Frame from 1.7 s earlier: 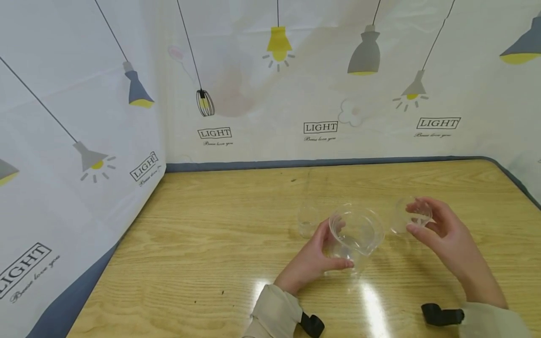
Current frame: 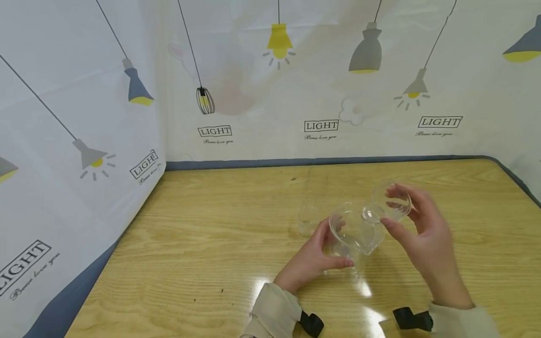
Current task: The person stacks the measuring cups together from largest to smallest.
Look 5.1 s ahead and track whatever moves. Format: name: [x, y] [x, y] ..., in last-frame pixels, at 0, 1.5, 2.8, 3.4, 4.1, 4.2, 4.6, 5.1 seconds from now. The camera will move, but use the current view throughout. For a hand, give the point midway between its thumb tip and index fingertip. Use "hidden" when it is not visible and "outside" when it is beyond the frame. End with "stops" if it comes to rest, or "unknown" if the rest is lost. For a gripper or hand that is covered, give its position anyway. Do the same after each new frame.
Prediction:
medium clear measuring cup: [386, 206] [357, 223] [354, 226] [352, 228] stops
right hand: [384, 201] [356, 214] [353, 220] [352, 219] [350, 220] stops

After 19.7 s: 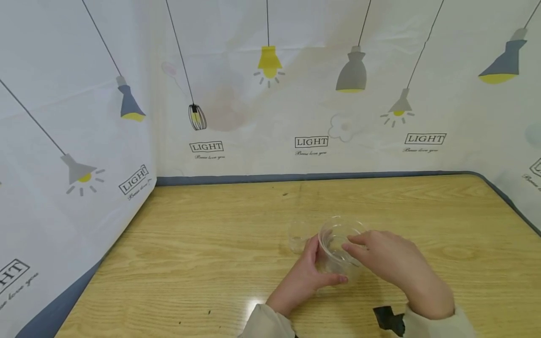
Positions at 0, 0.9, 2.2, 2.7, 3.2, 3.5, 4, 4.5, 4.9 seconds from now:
right hand: [340, 240] [341, 241] [341, 241] [343, 240] [346, 230] [346, 223] [348, 218] [341, 217] [343, 222]

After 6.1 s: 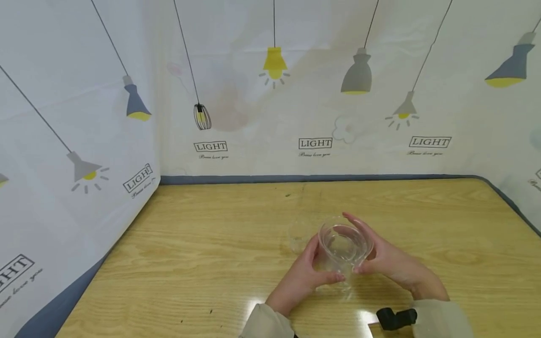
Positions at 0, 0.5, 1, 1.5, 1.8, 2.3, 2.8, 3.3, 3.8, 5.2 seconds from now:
left hand: [332, 246] [331, 244] [331, 242] [324, 235] [319, 231] [307, 227] [293, 224] [288, 224] [277, 222] [295, 221]

